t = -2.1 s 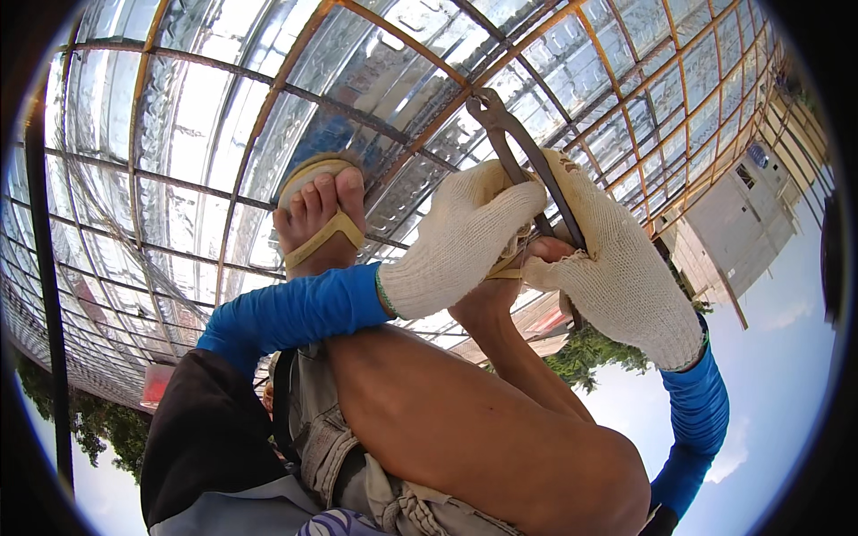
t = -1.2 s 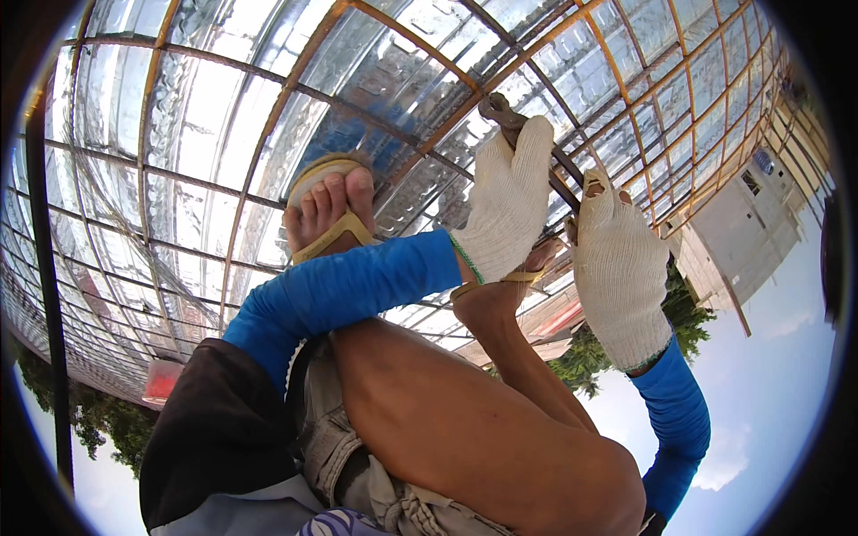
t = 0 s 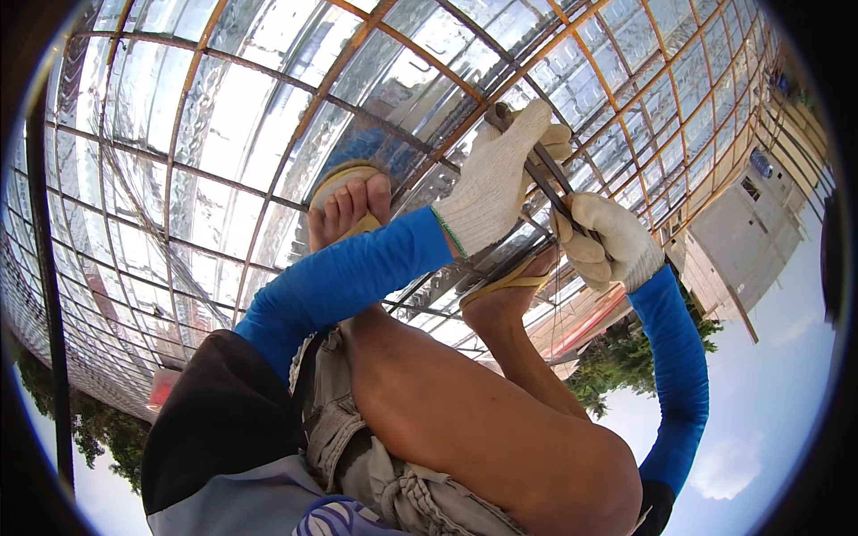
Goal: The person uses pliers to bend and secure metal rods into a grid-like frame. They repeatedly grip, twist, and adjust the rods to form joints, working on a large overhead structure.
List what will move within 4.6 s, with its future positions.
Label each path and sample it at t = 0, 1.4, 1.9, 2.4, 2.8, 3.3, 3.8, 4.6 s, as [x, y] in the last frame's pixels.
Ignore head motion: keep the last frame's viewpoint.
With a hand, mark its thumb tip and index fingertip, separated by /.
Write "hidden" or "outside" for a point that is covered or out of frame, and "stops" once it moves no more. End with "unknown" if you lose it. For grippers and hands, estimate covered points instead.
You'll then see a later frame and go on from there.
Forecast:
metal pincer pliers: [536, 161] [541, 162] [542, 164] [548, 163] [556, 180] [541, 173] stops
left hand: [531, 112]/[544, 117] [541, 111]/[561, 126] [546, 110]/[560, 128] [559, 121]/[565, 144] [551, 116]/[565, 147] [552, 130]/[558, 159] [544, 124]/[551, 149] [545, 124]/[548, 150]
right hand: [568, 203]/[565, 234] [567, 230]/[566, 231] [571, 223]/[584, 204] [555, 218]/[569, 213] [554, 234]/[558, 209] [555, 245]/[556, 241] [565, 231]/[568, 217] [544, 255]/[546, 254]

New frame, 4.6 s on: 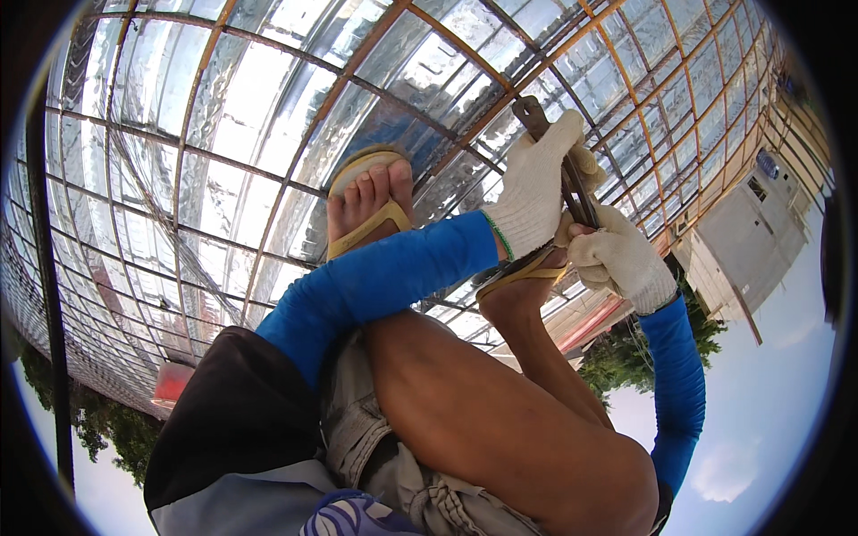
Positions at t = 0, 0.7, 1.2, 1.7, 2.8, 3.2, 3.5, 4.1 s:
metal pincer pliers: [563, 166] [565, 168] [552, 163] [576, 178] [461, 144] [439, 171] stops
thin tie wire: hidden hidden hidden hidden [561, 175] [506, 116] hidden hidden
left hand: [573, 116]/[575, 142] [584, 123]/[579, 144] [565, 119]/[567, 147] [593, 121]/[600, 146] [479, 141]/[462, 117] [395, 71]/[398, 38] outside outside
right hand: [567, 248]/[569, 248] [566, 236]/[569, 228] [557, 237]/[571, 221] [561, 265]/[566, 225] [580, 214]/[581, 186] [514, 142]/[522, 115] [493, 124]/[503, 106] [474, 105]/[477, 89]

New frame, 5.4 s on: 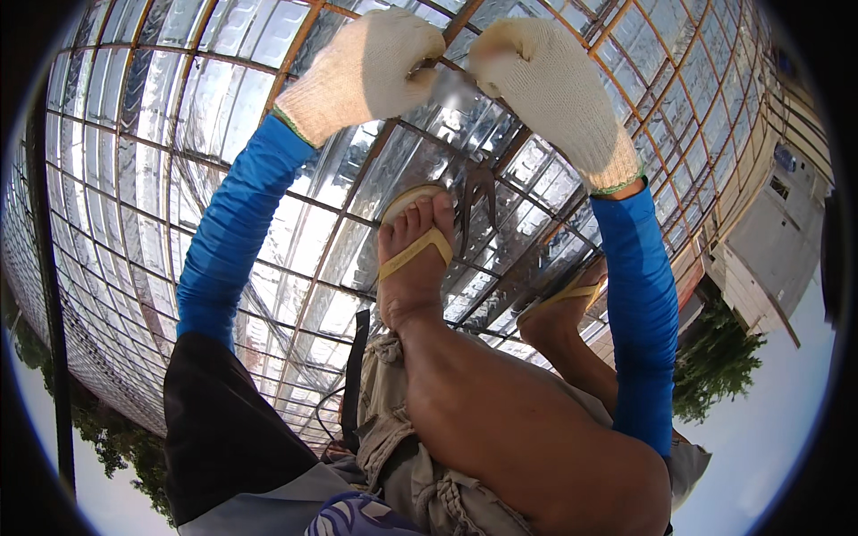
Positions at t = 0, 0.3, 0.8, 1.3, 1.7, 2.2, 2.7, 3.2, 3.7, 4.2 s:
thin tie wire: [456, 67] [450, 60] [459, 58] [453, 22] [463, 31] [443, 46] [427, 89] [430, 84] [415, 84] [405, 94]
left hand: [431, 63]/[435, 47] [426, 42]/[435, 32] [430, 51]/[428, 41] [434, 56]/[437, 45] [439, 67]/[438, 57] [446, 67]/[443, 44] [435, 89]/[436, 81] [421, 83]/[442, 52] [434, 56]/[424, 42] [437, 57]/[437, 40]
right hand: [483, 61]/[482, 48] [472, 62]/[472, 53] [490, 64]/[488, 55] [480, 20]/[480, 17] [488, 39]/[493, 31] [458, 43]/[460, 36] [426, 136]/[437, 115] [435, 135]/[443, 111] [394, 167]/[403, 125] [444, 155]/[410, 123]

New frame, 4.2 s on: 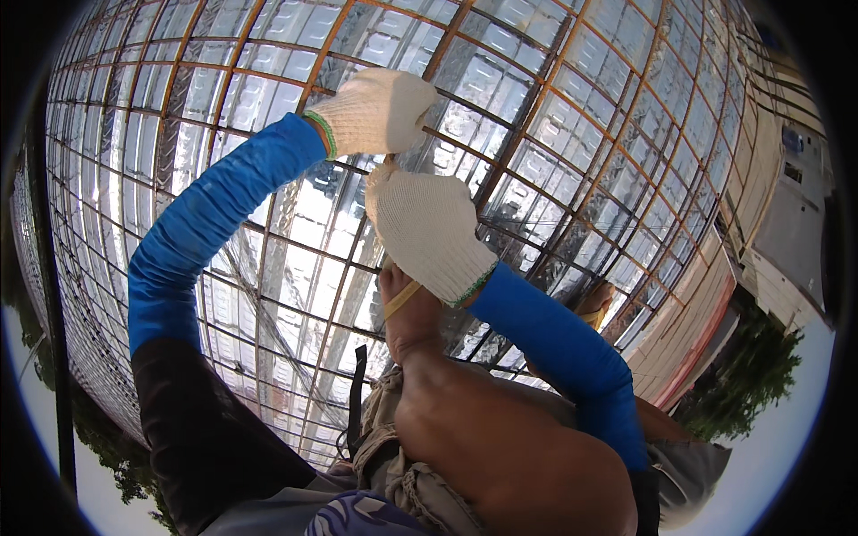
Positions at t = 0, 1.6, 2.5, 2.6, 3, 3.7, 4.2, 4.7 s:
metal pincer pliers: [461, 241] [461, 241] [554, 154] [614, 80] [739, 83] [493, 118] [448, 138] [462, 139]
thin tie wire: [394, 155] [445, 130] [433, 127] [447, 126] [438, 135] hidden hidden hidden
left hand: [417, 120]/[416, 104] [413, 131]/[407, 125] [412, 125]/[405, 123] [417, 127]/[411, 124] [420, 129]/[415, 126] [543, 214]/[542, 199] [506, 183]/[485, 193] [449, 197]/[464, 161]
right hand: [432, 206]/[402, 181] [484, 284]/[492, 250] [630, 251]/[633, 207] [669, 218]/[674, 172] [806, 201]/[794, 122] [564, 160]/[567, 142] [502, 139]/[518, 154] [468, 114]/[499, 123]

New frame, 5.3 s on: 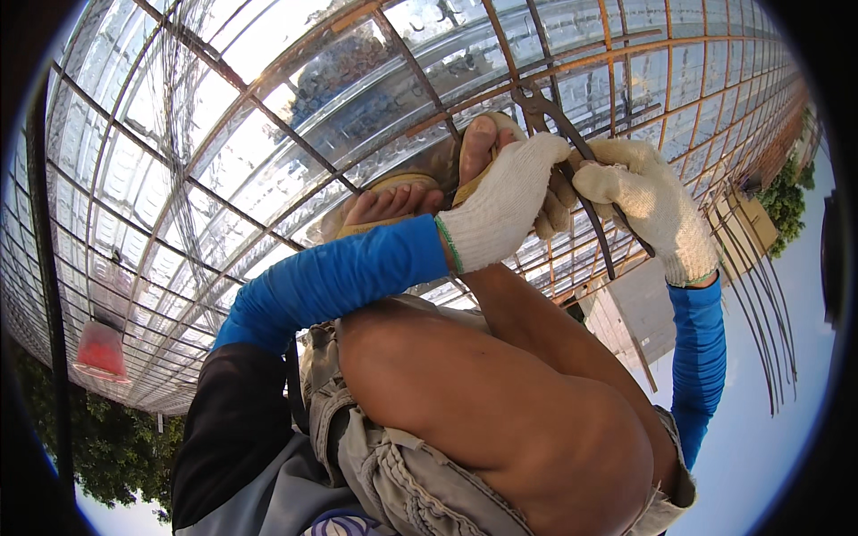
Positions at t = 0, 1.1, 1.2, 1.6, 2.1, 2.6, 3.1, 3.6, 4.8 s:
metal pincer pliers: [574, 158] [551, 154] [553, 154] [549, 132] [564, 161] [561, 153] [564, 156] [567, 151] [572, 152]
thin tie wire: hidden hidden [706, 269] [770, 304] hidden hidden hidden hidden hidden
left hand: [497, 141]/[561, 162] [543, 98]/[559, 117] [549, 94]/[561, 123] [558, 105]/[560, 126] [546, 98]/[565, 122] [553, 119]/[562, 138] [562, 99]/[584, 135] [547, 86]/[578, 127] [567, 104]/[580, 135]
right hand: [584, 176]/[580, 185] [556, 218]/[570, 194] [562, 224]/[577, 199] [600, 272]/[622, 196] [578, 214]/[558, 201] [578, 222]/[589, 201] [573, 220]/[590, 198] [581, 238]/[583, 221] [589, 225]/[598, 212]

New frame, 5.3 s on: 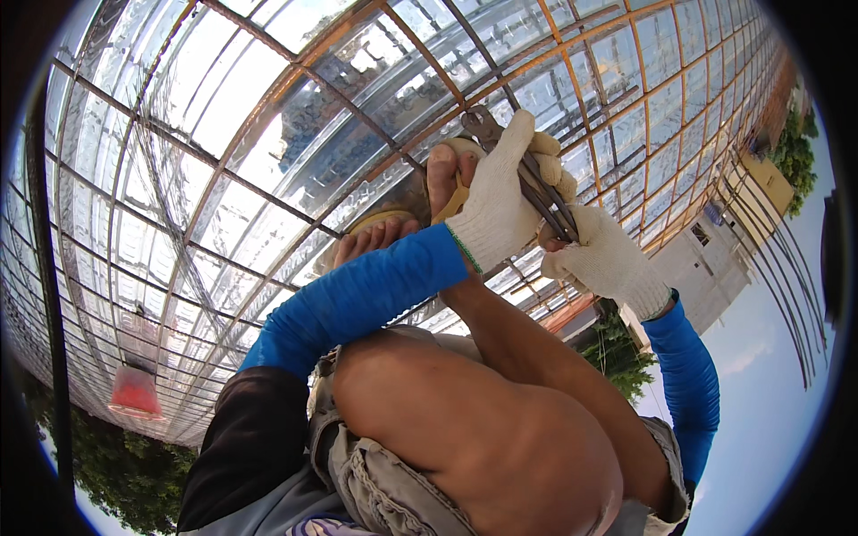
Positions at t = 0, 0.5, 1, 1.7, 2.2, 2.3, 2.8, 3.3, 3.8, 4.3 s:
metal pincer pliers: [528, 174] [525, 177] [554, 185] [529, 150] [547, 148] stops
thin tie wire: hidden hidden hidden [692, 180] [596, 153] [572, 143] [538, 144] [541, 185] [556, 165] [570, 116]
left hand: [514, 114]/[561, 141] [451, 135]/[555, 130] [518, 119]/[563, 141] [487, 124]/[518, 135] [508, 128]/[518, 116] [502, 104]/[513, 84] [466, 35]/[496, 39] [482, 63]/[511, 78] [505, 59]/[527, 80] [488, 26]/[509, 47]
right hand: [558, 259]/[559, 244] [549, 252]/[559, 247] [548, 274]/[551, 244] [656, 222]/[658, 201] [612, 206]/[608, 189] [596, 210]/[593, 191] [574, 221]/[561, 224] [567, 271]/[547, 264] [584, 229]/[568, 210] [580, 165]/[588, 153]

